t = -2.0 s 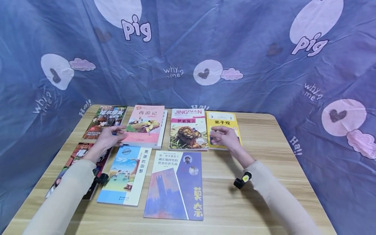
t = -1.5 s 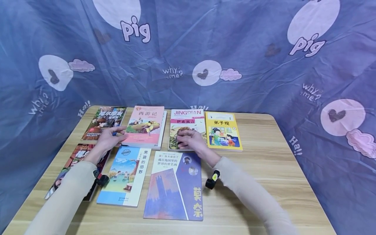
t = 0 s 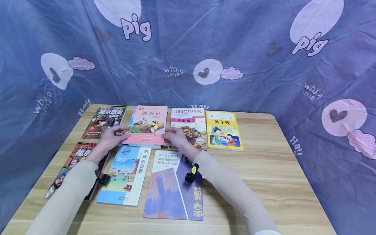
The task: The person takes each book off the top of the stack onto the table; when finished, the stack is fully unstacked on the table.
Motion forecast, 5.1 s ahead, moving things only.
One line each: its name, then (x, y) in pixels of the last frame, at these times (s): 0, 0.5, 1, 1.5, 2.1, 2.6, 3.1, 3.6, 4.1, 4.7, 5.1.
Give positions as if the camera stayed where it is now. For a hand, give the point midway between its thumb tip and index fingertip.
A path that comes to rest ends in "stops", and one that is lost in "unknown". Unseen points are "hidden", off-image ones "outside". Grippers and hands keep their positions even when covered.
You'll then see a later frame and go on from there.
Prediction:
pink Journey to the West book: (146, 125) (151, 126) (153, 127) (167, 126) (203, 124) (223, 141) (227, 160) (231, 180) (228, 180) stops
right hand: (165, 133) (169, 135) (169, 132) (184, 127) (223, 129) (245, 149) unknown

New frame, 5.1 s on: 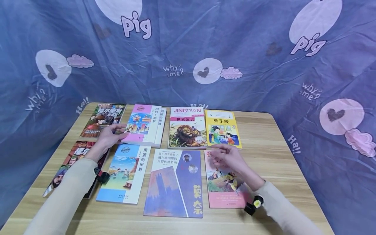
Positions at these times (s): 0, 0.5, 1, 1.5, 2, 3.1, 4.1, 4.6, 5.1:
pink and white book with colorful balcony picture: (142, 123) (142, 123) (143, 123) (148, 124) (150, 124) (186, 123) (245, 126) (255, 129) (256, 128)
left hand: (129, 129) (129, 129) (130, 130) (136, 130) stops
right hand: (216, 151) (185, 141) (169, 134) (162, 134) (165, 133) (205, 130) (266, 135) (276, 135) (276, 136)

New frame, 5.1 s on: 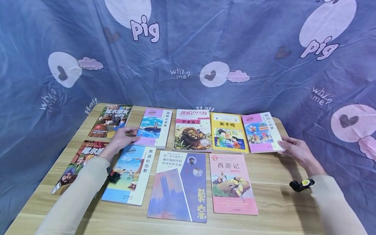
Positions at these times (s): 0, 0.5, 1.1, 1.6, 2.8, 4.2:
purple and white book with whale picture: (153, 128) (153, 128) (153, 128) (153, 128) (153, 127) (185, 132)
right hand: (284, 141) (286, 143) (248, 132) (203, 131) (168, 138) (202, 139)

